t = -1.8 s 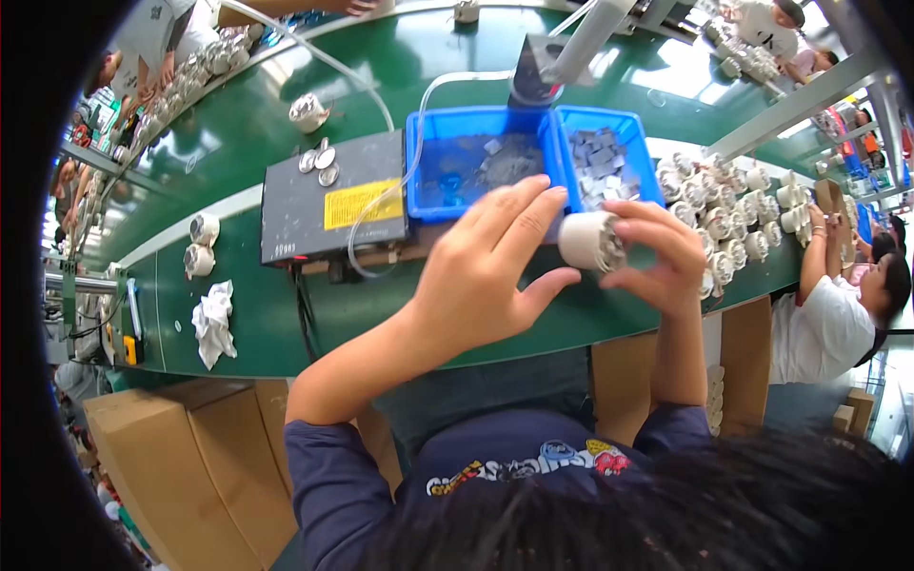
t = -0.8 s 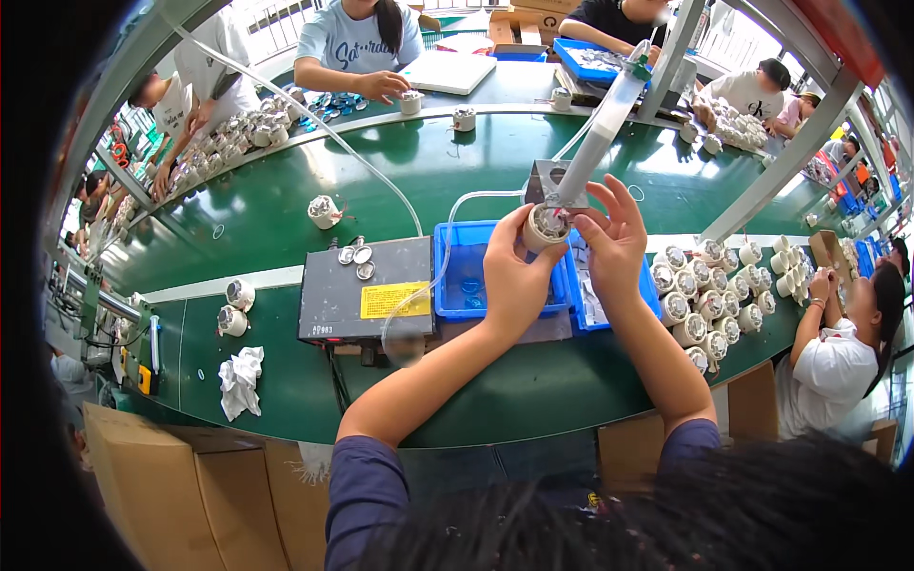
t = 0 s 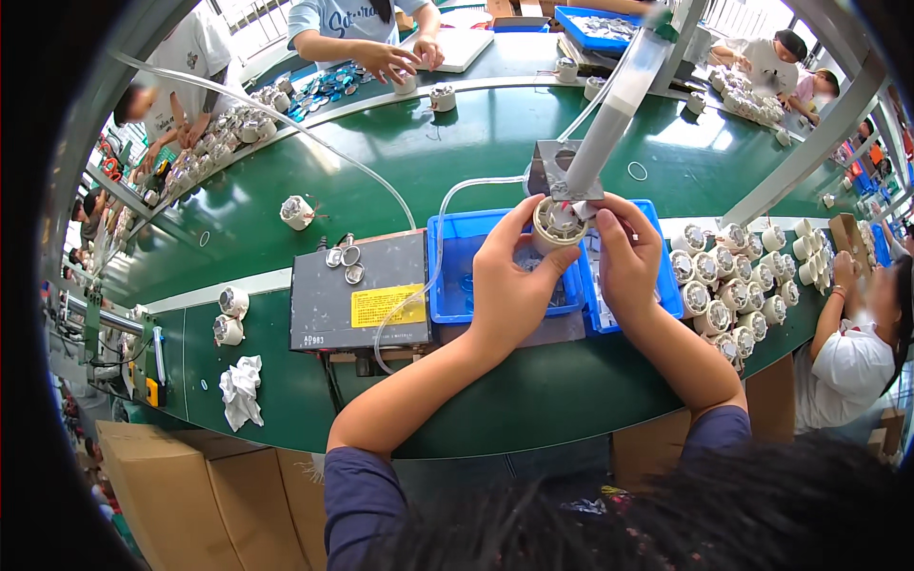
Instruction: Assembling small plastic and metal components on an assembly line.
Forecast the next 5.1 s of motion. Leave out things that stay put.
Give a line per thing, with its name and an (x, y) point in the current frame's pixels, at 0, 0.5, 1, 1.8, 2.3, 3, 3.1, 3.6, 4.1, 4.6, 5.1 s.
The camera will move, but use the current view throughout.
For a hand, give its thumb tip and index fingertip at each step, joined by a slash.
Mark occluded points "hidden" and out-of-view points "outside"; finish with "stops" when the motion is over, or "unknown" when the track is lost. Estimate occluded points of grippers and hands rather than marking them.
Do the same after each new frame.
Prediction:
white round plastic housing with wires: (558, 226) (553, 224) (540, 225) (565, 269) (596, 292) (594, 287) (592, 289) (596, 301) (603, 288) (600, 280) (597, 282)
left hand: (574, 250)/(542, 199) (569, 251)/(535, 195) (558, 250)/(527, 199) (574, 295)/(545, 239) (595, 325)/(585, 261) (590, 291)/(598, 251) (586, 292)/(600, 257) (589, 302)/(601, 266) (595, 316)/(599, 252) (598, 318)/(586, 249) (594, 315)/(597, 259)
right hand: (598, 216)/(588, 197) (607, 240)/(592, 201) (614, 249)/(580, 197) (608, 233)/(602, 219) (610, 258)/(609, 248) (622, 273)/(613, 266) (622, 280)/(614, 273) (615, 292)/(613, 273) (612, 287)/(605, 263) (624, 287)/(604, 226) (604, 284)/(597, 252)

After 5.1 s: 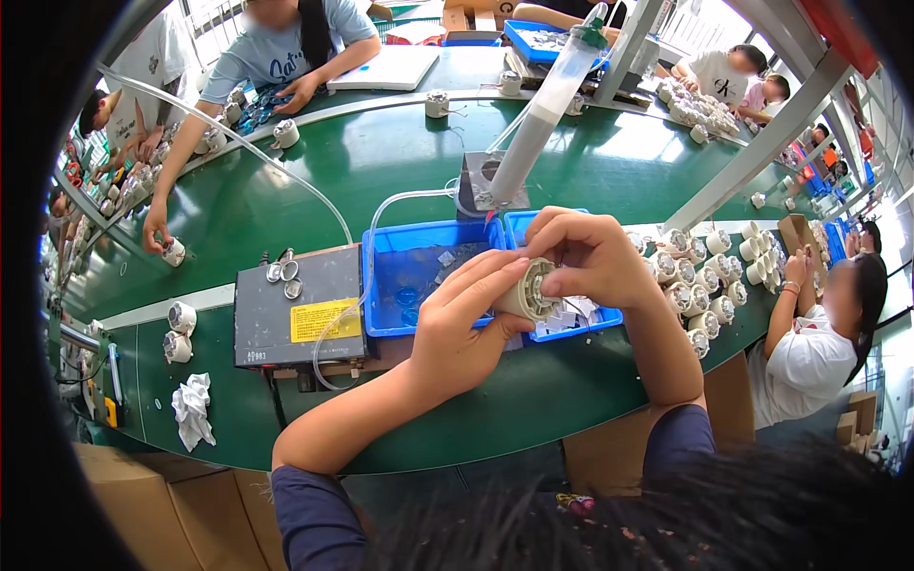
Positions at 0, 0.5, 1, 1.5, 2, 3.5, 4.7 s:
white round plastic housing with wires: (527, 288) (484, 245) (482, 240) (548, 226) (587, 188) (528, 205) (528, 205)
white round plastic housing with wires: hidden hidden hidden hidden hidden (523, 287) (492, 243)
left hand: (528, 322)/(527, 266) (492, 259)/(466, 224) (494, 259)/(463, 217) (496, 293)/(457, 241) (286, 408)/(235, 331) (523, 320)/(525, 265) (504, 266)/(477, 221)
right hand: (536, 291)/(528, 260) (518, 251)/(512, 203) (518, 270)/(513, 199) (548, 240)/(561, 170) (590, 196)/(609, 161) (533, 306)/(519, 258) (524, 277)/(533, 218)

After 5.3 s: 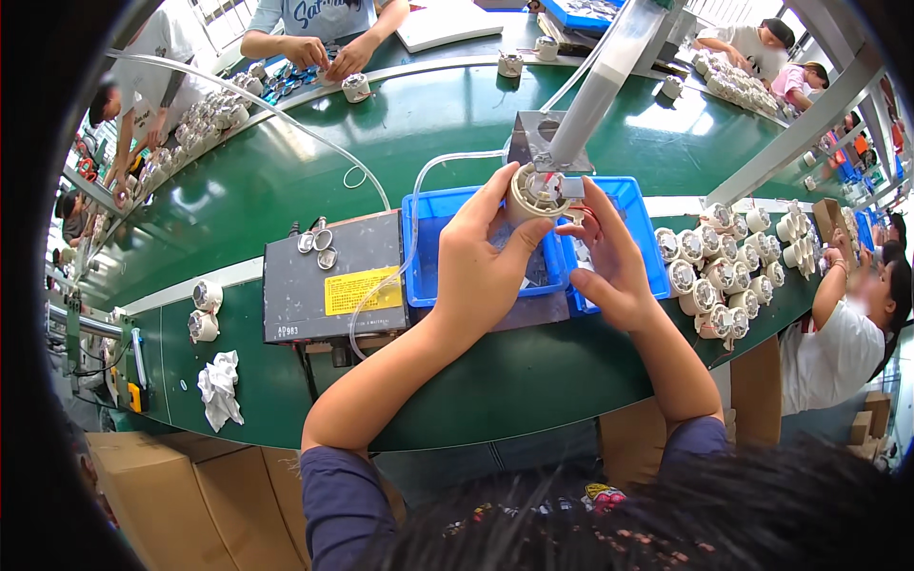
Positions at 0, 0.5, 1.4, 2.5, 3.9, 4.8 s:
white round plastic housing with wires: (538, 196) (514, 197) (569, 241) (583, 271) (582, 268) (537, 208)
left hand: (547, 222)/(517, 166) (519, 214)/(496, 166) (563, 269)/(553, 211) (584, 293)/(586, 237) (571, 288)/(590, 233) (543, 225)/(518, 181)
right hand: (571, 275)/(585, 178) (568, 281)/(558, 184) (593, 258)/(593, 247) (598, 275)/(599, 257) (595, 280)/(601, 261) (596, 270)/(578, 192)

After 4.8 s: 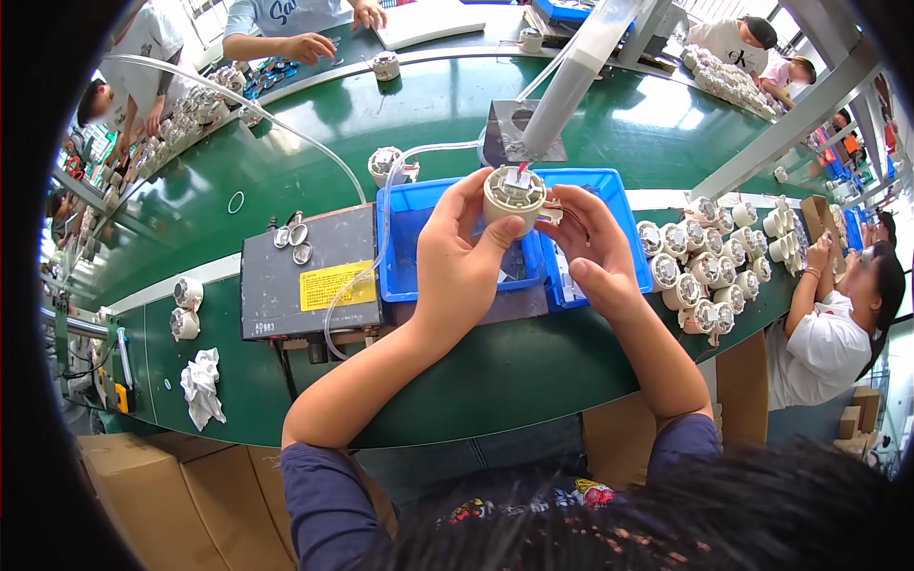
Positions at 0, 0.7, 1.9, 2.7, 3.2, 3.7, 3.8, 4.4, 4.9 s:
white round plastic housing with wires: (513, 200) (558, 235) hidden (541, 167) stops
white round plastic housing with wires: hidden hidden hidden hidden hidden (630, 243) (630, 243) (630, 243) (648, 200)
left hand: (519, 218)/(495, 172) (549, 259)/(540, 209) (105, 359)/(114, 335) (134, 360)/(138, 337) (195, 250)/(204, 229) (256, 355)/(254, 329) (259, 368)/(254, 343) (309, 364)/(292, 333) (576, 365)/(577, 361)
right hand: (574, 264)/(556, 184) (553, 256)/(562, 195) (787, 233)/(781, 175) (759, 261)/(761, 216) (756, 238)/(752, 194) (754, 277)/(760, 239) (748, 277)/(754, 241) (701, 194)/(697, 164) (658, 218)/(661, 179)

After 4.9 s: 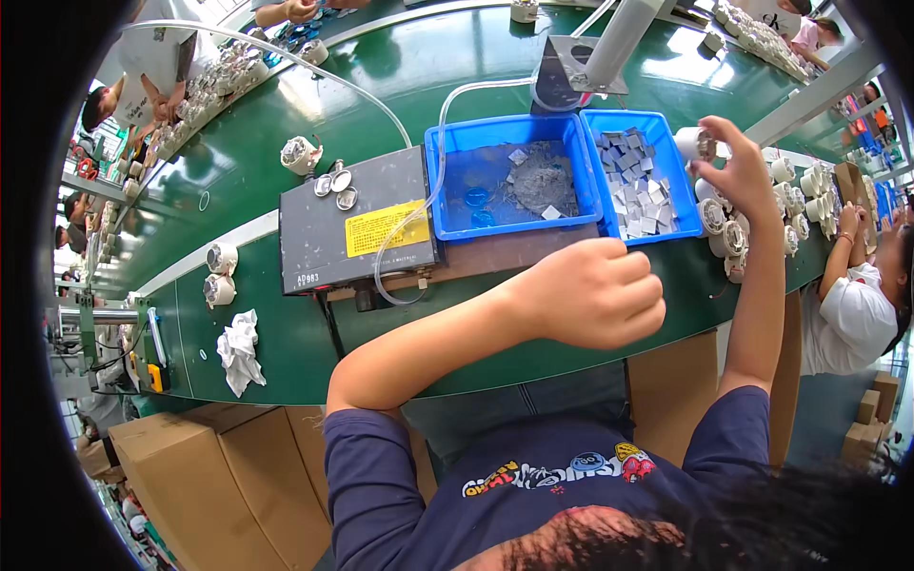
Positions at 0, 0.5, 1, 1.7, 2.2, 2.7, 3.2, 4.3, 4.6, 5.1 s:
white round plastic housing with wires: (695, 144) (617, 208) (582, 179) (570, 123) (575, 121) (543, 121) (613, 179) (633, 215) (642, 199) (629, 190)
left hand: (634, 304)/(636, 299) (622, 261)/(634, 173) (583, 214)/(583, 149) (586, 151)/(546, 92) (588, 152)/(547, 86) (563, 144)/(525, 93) (610, 213)/(593, 147) (617, 249)/(640, 183) (622, 240)/(633, 173) (620, 229)/(625, 159)
right hand: (703, 164)/(706, 126) (647, 238)/(627, 192) (612, 191)/(618, 174) (617, 175)/(607, 98) (643, 185)/(611, 97) (640, 181)/(578, 101) (629, 160)/(623, 146) (645, 227)/(647, 206) (668, 230)/(647, 181) (651, 188)/(621, 143)

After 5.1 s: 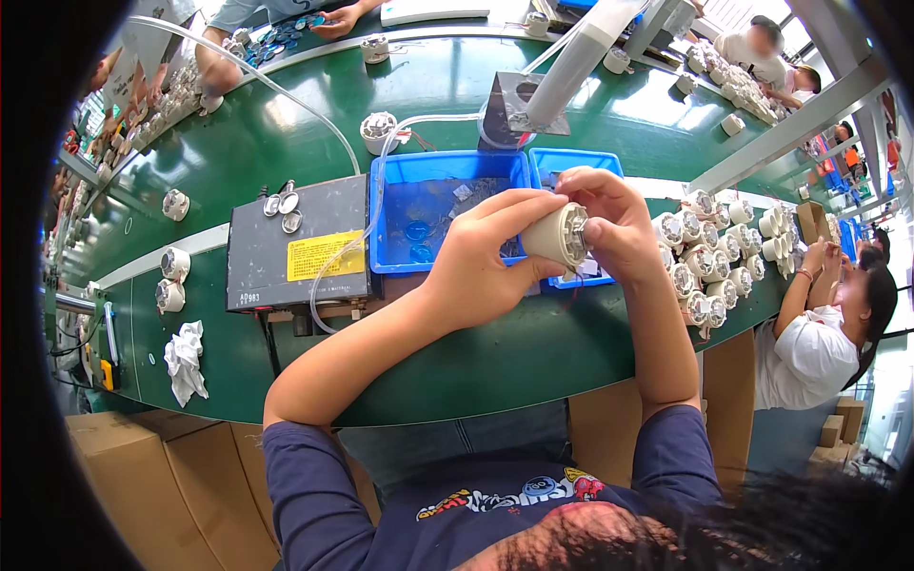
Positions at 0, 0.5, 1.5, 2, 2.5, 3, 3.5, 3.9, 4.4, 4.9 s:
white round plastic housing with wires: (558, 236) (529, 206) (521, 192) (632, 134) (578, 150) stops
white round plastic housing with wires: hidden (656, 260) (656, 260) (656, 260) (662, 266) (655, 245) (639, 242) (516, 205) (502, 171) (520, 167)
left hand: (558, 271)/(566, 201) (542, 230)/(528, 182) (540, 224)/(509, 162) (579, 385)/(588, 384) (576, 399)/(574, 395) (576, 390)/(570, 386) (590, 305)/(589, 241) (558, 235)/(523, 175) (535, 197)/(506, 145) (531, 193)/(502, 134)
right hand: (590, 232)/(565, 184) (578, 189)/(567, 161) (563, 245)/(569, 146) (634, 136)/(653, 105) (676, 286)/(666, 252) (657, 261)/(658, 236) (655, 264)/(664, 217) (554, 217)/(555, 174) (566, 194)/(560, 138) (577, 229)/(561, 136)

